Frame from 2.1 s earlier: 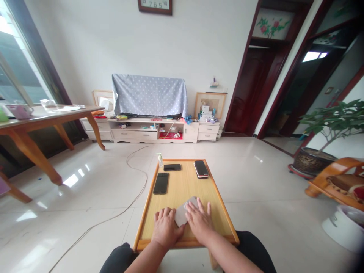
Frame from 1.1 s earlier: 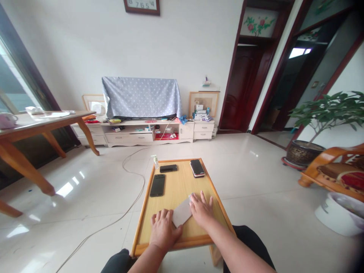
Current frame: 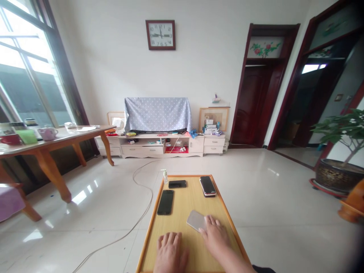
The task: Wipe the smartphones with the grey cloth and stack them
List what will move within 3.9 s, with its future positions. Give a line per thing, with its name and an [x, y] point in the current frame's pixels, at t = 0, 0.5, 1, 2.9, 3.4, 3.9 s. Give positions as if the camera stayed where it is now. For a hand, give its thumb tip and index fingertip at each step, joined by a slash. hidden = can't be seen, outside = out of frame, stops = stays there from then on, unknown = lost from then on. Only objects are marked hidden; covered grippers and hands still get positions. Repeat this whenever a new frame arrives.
silver smartphone with white front: [198, 222] [189, 235] [189, 234] hidden hidden hidden
small grey cloth: hidden hidden [199, 220] hidden hidden [183, 239]
left hand: [185, 249]/[183, 236] [194, 254]/[186, 236] [187, 251]/[184, 232] unknown
right hand: [204, 229]/[206, 217] [196, 241]/[193, 248] [199, 233]/[195, 226] unknown

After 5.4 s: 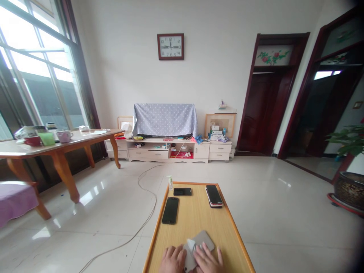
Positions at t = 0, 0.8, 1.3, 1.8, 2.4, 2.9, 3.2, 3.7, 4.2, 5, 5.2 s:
silver smartphone with white front: [198, 246] [194, 244] [195, 240] [194, 244] [211, 201] [212, 188] [211, 189] [211, 189] [211, 189] [210, 189] [214, 193]
small grey cloth: [191, 244] [203, 233] [210, 229] [216, 233] stops
right hand: [199, 264]/[192, 254] [209, 247]/[201, 235] [217, 251]/[212, 228] [205, 264]/[197, 228] [208, 204]/[213, 192] [208, 188]/[215, 182] [206, 188]/[214, 183] [205, 188]/[214, 182] [206, 188]/[214, 182] [204, 187]/[211, 180] [200, 198]/[202, 191]

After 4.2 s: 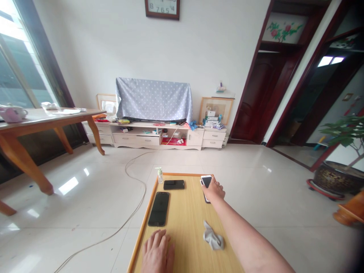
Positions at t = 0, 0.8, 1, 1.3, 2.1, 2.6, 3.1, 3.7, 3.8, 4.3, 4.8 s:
large black smartphone: [159, 209] [159, 209] [159, 209] [160, 207] [185, 255] [185, 254] [187, 254] [185, 255] [184, 256] [184, 256] [187, 251]
small grey cloth: [213, 237] [213, 237] [213, 237] [209, 230] [204, 261] [192, 258] [182, 262] [186, 262] [202, 247] [192, 250] [175, 267]
left hand: [171, 245]/[171, 241] [169, 247]/[168, 233] [167, 248]/[166, 230] [167, 231]/[160, 217] outside outside outside outside outside outside outside
right hand: [204, 185]/[214, 178] [202, 185]/[210, 176] [197, 202]/[200, 192] [209, 239]/[210, 236] outside outside outside outside outside outside outside

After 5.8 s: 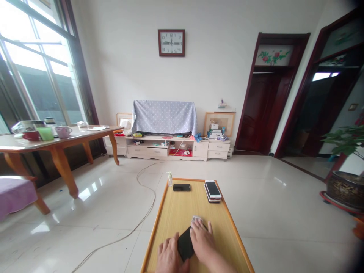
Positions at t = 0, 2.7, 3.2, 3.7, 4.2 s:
large black smartphone: [188, 242] hidden [192, 239] [191, 238] [194, 234]
small grey cloth: [196, 220] [199, 231] [208, 227] [204, 227] [188, 233]
right hand: [189, 235]/[185, 227] [194, 247]/[190, 236] [201, 244]/[198, 233] [200, 239]/[196, 232] [188, 243]/[181, 237]

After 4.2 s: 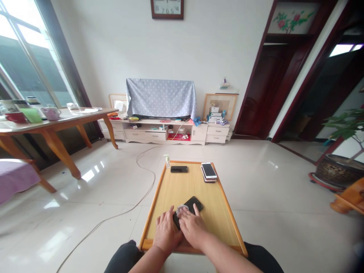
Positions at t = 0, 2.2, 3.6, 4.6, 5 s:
large black smartphone: [188, 210] [184, 210] [199, 211] [203, 200] [203, 203]
small grey cloth: [182, 209] [194, 199] [212, 187] [213, 206] [218, 196]
left hand: [177, 227]/[174, 208] [178, 214]/[179, 213] [188, 221]/[191, 217] [191, 211]/[193, 209] [192, 214]/[193, 212]
right hand: [182, 218]/[176, 213] [196, 201]/[193, 200] [212, 193]/[209, 194] [219, 198]/[215, 206] [224, 191]/[218, 196]

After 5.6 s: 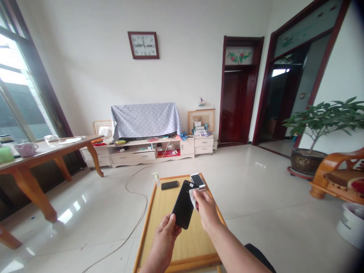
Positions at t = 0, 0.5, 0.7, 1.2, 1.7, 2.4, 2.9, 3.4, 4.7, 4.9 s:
large black smartphone: [184, 205] [179, 203] [170, 210] [166, 216] [183, 236] [185, 225] [181, 224] hidden [174, 228] [176, 224]
small grey cloth: [193, 198] [185, 219] [185, 221] [178, 224] [197, 225] [199, 224] [189, 220] [184, 219] [184, 217] [169, 232]
left hand: [175, 215]/[178, 215] [180, 219]/[179, 214] [179, 216]/[174, 208] [164, 211]/[175, 215] [176, 220]/[190, 231] [179, 243]/[176, 221] [178, 240]/[176, 221] unknown
right hand: [195, 192]/[195, 199] [185, 214]/[189, 220] [184, 223]/[186, 228] [183, 230]/[184, 237] [194, 212]/[192, 217] [200, 215]/[199, 216] [189, 215]/[190, 217] [185, 215]/[184, 213] [182, 227]/[181, 218] [172, 239]/[169, 229]

